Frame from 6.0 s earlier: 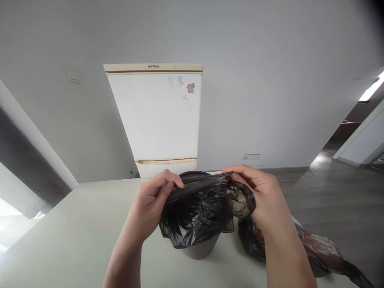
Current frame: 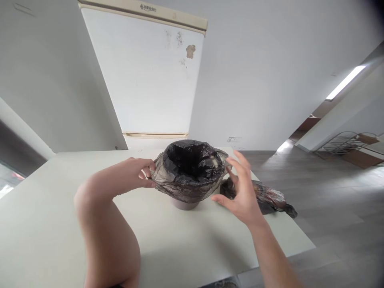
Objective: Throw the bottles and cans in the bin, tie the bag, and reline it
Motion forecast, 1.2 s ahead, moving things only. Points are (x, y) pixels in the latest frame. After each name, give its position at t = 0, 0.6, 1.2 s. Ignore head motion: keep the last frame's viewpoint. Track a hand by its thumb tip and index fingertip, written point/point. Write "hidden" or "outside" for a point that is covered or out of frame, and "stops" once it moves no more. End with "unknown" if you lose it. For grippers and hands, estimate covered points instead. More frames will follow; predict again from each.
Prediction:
empty black trash bag: (190, 170) (203, 152) (228, 143)
mauve trash bin with dark rim: (188, 188) (201, 167) (223, 156)
left hand: (157, 179)/(156, 173) (158, 175)/(159, 161) (162, 179)/(164, 163)
right hand: (210, 194)/(225, 163) (201, 166)/(218, 158) (223, 154)/(241, 142)

